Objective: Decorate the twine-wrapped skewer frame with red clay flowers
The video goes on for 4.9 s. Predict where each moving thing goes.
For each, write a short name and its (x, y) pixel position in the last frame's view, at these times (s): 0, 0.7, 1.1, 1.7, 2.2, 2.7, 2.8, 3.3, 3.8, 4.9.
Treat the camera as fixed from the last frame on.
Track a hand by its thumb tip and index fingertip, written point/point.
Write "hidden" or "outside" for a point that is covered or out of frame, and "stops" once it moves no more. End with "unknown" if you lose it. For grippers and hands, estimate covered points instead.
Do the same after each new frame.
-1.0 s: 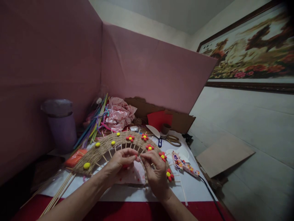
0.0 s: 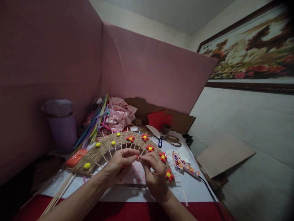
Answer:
left hand: (138, 156)/(138, 154) (136, 153)/(133, 159) (138, 156)/(137, 154) (139, 153)/(138, 164) (140, 155)/(137, 164) (139, 156)/(137, 162) (139, 158)/(137, 162) (130, 145)/(130, 149) (128, 140)/(127, 143) (129, 141)/(127, 144)
right hand: (143, 161)/(138, 159) (143, 162)/(138, 159) (143, 161)/(139, 159) (143, 160)/(139, 158) (142, 160)/(139, 160) (142, 159)/(140, 160) (142, 159)/(140, 160) (147, 146)/(144, 147) (150, 128)/(148, 132) (144, 133)/(144, 134)

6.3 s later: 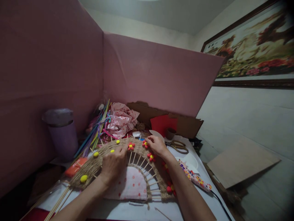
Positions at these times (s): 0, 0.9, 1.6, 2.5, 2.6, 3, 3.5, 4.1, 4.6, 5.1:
left hand: (123, 154)/(128, 145) (121, 153)/(127, 143) (120, 154)/(127, 144) (119, 151)/(123, 146) (119, 150)/(123, 144) (113, 140)/(116, 133) (122, 143)/(125, 144) (125, 152)/(131, 145) (127, 152)/(133, 146) (131, 156)/(129, 152)
right hand: (146, 139)/(146, 141) (145, 139)/(145, 141) (145, 139)/(145, 140) (145, 139)/(146, 141) (147, 138)/(147, 140) (148, 136)/(146, 138) (115, 202)/(118, 185) (117, 203)/(120, 183) (116, 203)/(120, 184) (128, 186)/(127, 183)

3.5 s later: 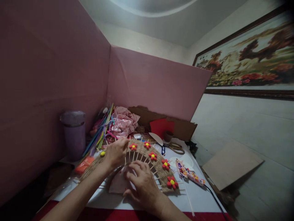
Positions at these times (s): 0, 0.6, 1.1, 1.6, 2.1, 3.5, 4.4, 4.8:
red clay lump: hidden hidden hidden (132, 153) (140, 162) hidden (146, 165) (141, 166)
left hand: (128, 142)/(130, 144) (130, 150)/(135, 145) (132, 151)/(136, 146) (137, 153)/(134, 150) (142, 163)/(139, 159) (144, 166)/(140, 164) (139, 157)/(138, 156) (142, 162)/(141, 160)
right hand: (124, 193)/(125, 178) (126, 193)/(128, 177) (125, 193)/(128, 177) (135, 179)/(134, 176) (146, 167)/(144, 161) (143, 170)/(141, 169) (149, 163)/(146, 167) (147, 163)/(145, 162)

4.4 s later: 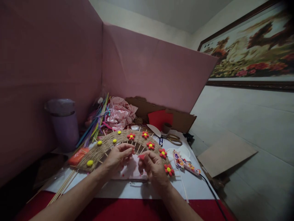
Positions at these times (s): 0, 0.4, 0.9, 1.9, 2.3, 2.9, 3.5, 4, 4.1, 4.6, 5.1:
red clay lump: (142, 157) (136, 158) hidden hidden hidden hidden hidden (125, 163) (124, 163) hidden hidden
left hand: (135, 149)/(134, 148) (138, 154)/(136, 152) (133, 156)/(137, 153) (140, 153)/(136, 162) (141, 155)/(136, 162) (138, 152)/(136, 154) (137, 153)/(135, 151) stops
right hand: (144, 154)/(141, 159) (143, 155)/(141, 154) (143, 154)/(140, 152) (139, 159)/(139, 159) (140, 160)/(138, 162) (141, 160)/(136, 157) (139, 163)/(134, 158) (140, 163)/(134, 158) (139, 162)/(135, 158) (135, 167)/(137, 171) (137, 166)/(135, 170)

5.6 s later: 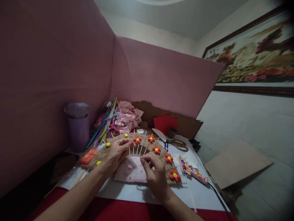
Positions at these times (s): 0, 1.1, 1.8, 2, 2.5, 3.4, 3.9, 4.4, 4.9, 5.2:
left hand: (135, 142)/(134, 144) (138, 159)/(136, 161) (139, 163)/(138, 163) (139, 163)/(137, 163) (136, 161)/(137, 164) (135, 161)/(136, 164) (135, 161)/(136, 163) (130, 152)/(132, 154) (132, 139)/(131, 142) (134, 139)/(133, 141)
right hand: (143, 159)/(141, 164) (130, 132)/(126, 133) (127, 133)/(125, 134) (128, 133)/(125, 134) (125, 133)/(124, 134) (121, 133)/(123, 134) (122, 132)/(123, 133) (139, 135)/(136, 136) (141, 138)/(138, 139) (139, 139)/(137, 139)

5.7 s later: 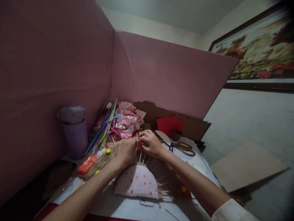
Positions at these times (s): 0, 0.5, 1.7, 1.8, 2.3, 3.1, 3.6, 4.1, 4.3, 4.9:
left hand: (136, 144)/(136, 144) (136, 144)/(135, 144) (137, 144)/(136, 144) (137, 144)/(136, 145) (131, 137)/(133, 137) (135, 139)/(135, 144) (133, 152)/(136, 148) (133, 152)/(137, 144) (134, 151)/(137, 145) (134, 153)/(137, 148)
right hand: (140, 145)/(138, 145) (139, 145)/(137, 145) (139, 145)/(138, 145) (139, 144)/(138, 145) (141, 143)/(137, 145) (148, 155)/(140, 149) (140, 188)/(134, 185) (135, 199)/(130, 193) stops

